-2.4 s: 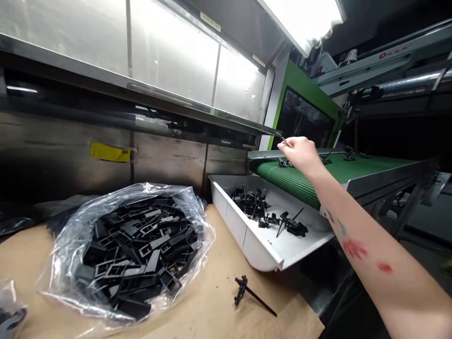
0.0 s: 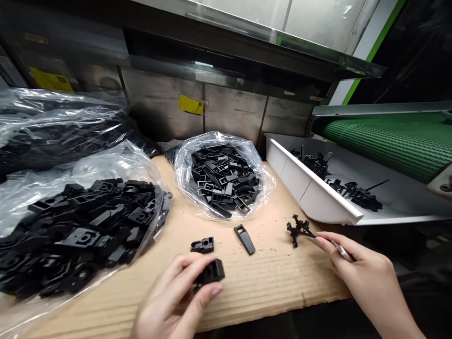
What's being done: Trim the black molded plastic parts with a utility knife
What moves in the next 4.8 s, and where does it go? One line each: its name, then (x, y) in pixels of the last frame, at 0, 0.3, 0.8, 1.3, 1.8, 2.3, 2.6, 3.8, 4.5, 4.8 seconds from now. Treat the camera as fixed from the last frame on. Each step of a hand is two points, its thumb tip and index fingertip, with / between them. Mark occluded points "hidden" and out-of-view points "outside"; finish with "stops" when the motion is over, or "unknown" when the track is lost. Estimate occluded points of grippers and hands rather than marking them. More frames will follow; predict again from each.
utility knife: (340, 250) (331, 253) (307, 265) (277, 281) (262, 286) (276, 269) (271, 286) (258, 297) (270, 292) (260, 298)
black plastic block part with rounded end: (210, 273) (245, 276) (244, 285) (244, 286) (245, 288) (250, 296) (237, 272) (240, 296) stops
left hand: (214, 285)/(216, 264) (248, 283)/(253, 270) (240, 288)/(252, 281) (241, 292)/(253, 280) (237, 294)/(251, 276) (249, 302)/(257, 292) (239, 275)/(236, 271) (238, 297)/(256, 291) (244, 296)/(254, 287) (241, 297)/(254, 286)

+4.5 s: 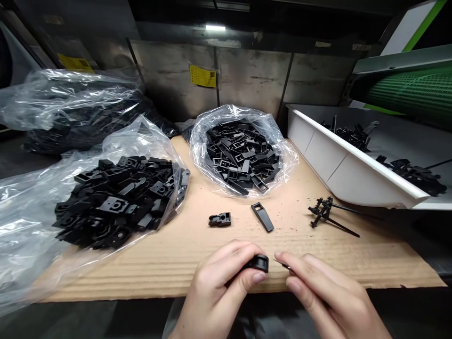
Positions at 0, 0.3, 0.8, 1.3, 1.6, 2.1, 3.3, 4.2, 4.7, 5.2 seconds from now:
utility knife: (288, 268) (277, 272) (281, 260) (284, 282) (278, 290) (279, 286) (282, 282) (289, 276) (287, 272) (307, 318)
black plastic block part with rounded end: (257, 264) (257, 265) (259, 272) (261, 274) (262, 278) (263, 279) (269, 283) (265, 269) stops
left hand: (259, 268)/(271, 262) (257, 269)/(271, 261) (266, 276)/(275, 285) (255, 274)/(276, 270) (257, 280)/(277, 274) (258, 277)/(278, 271) (253, 285)/(274, 274) (259, 258)/(275, 268) (259, 257)/(275, 265) (257, 260)/(272, 272)
right hand: (294, 288)/(276, 262) (284, 280)/(269, 274) (287, 273)/(278, 257) (292, 288)/(284, 299) (283, 289)/(290, 321) (279, 280)/(293, 317) (284, 290)/(290, 329) (298, 289)/(282, 282) (295, 286)/(278, 279) (283, 310)/(272, 320)

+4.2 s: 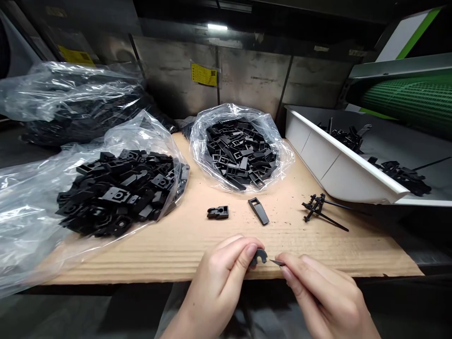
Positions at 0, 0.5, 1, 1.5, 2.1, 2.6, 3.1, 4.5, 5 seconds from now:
utility knife: (281, 264) (279, 260) (296, 299) (291, 286) (313, 266) (299, 265) (284, 265) (293, 306) (309, 238)
black plastic block part with rounded end: (218, 213) (218, 213) (218, 213) (218, 213) (218, 213) (216, 215) (255, 251) (257, 247) (254, 254)
left hand: (253, 246)/(268, 256) (253, 245)/(268, 253) (251, 248)/(265, 259) (254, 248)/(267, 260) (260, 265)/(268, 247) (216, 211)/(218, 190) (258, 258)/(265, 248) (252, 256)/(265, 241) (259, 263)/(262, 247)
right hand: (289, 275)/(275, 269) (286, 272)/(271, 266) (274, 292)/(264, 302) (271, 269)/(272, 288) (286, 244)/(280, 247) unknown

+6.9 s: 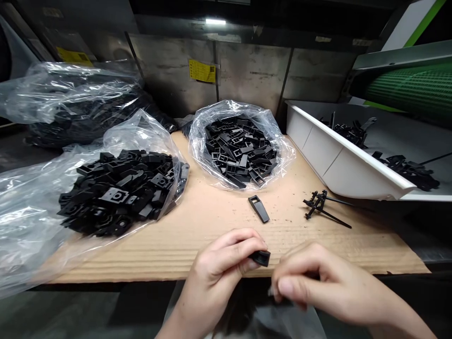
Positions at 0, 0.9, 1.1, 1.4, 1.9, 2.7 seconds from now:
utility knife: (274, 293) (273, 261) (275, 258) (280, 246) (279, 260) (276, 267)
black plastic block part with rounded end: (260, 257) (254, 255) (255, 254) (255, 258) (257, 258) (262, 269)
left hand: (256, 258)/(276, 255) (258, 258)/(268, 258) (261, 261)/(270, 261) (263, 262)/(273, 266) (244, 260)/(269, 257) (249, 264)/(272, 263)
right hand: (277, 283)/(281, 312) (280, 268)/(269, 269) (280, 265)/(269, 257) (285, 256)/(275, 241) (285, 264)/(278, 279) (274, 264)/(282, 295)

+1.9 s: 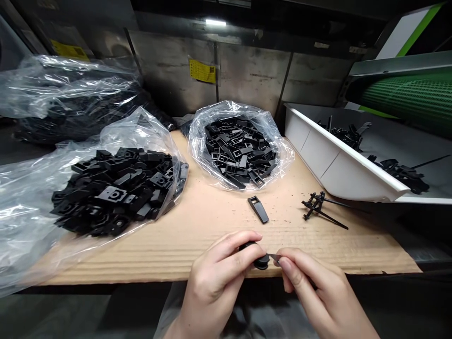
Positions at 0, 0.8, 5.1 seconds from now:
utility knife: (279, 259) (276, 266) (289, 248)
black plastic block part with rounded end: (257, 257) (263, 269) (143, 225)
flat black plastic lever with square hole: (258, 210) (258, 210) (250, 244)
left hand: (244, 260)/(269, 256) (249, 263)/(272, 262) (244, 250)/(257, 233)
right hand: (285, 263)/(278, 279) (274, 263)/(282, 294) (295, 261)/(280, 240)

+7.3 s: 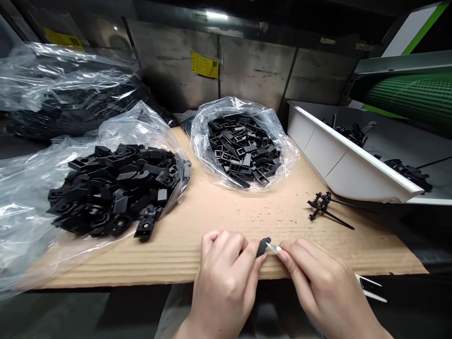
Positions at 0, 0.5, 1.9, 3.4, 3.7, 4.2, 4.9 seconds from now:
utility knife: (277, 250) (276, 249) (301, 251) (342, 271) (339, 270) (314, 261) (287, 251)
flat black plastic lever with square hole: (262, 248) (262, 248) (266, 250) (264, 252) (263, 253) (274, 256) (264, 243)
left hand: (256, 252)/(263, 256) (254, 252)/(261, 255) (257, 239)/(267, 244) (256, 241)/(267, 248) (255, 247)/(268, 250) (266, 252)/(279, 249) (264, 242)/(276, 244)
right hand: (286, 256)/(285, 270) (284, 253)/(282, 267) (313, 268)/(295, 246) (304, 256)/(287, 257) (310, 268)/(283, 262) (295, 261)/(290, 270) (293, 261)/(279, 239)

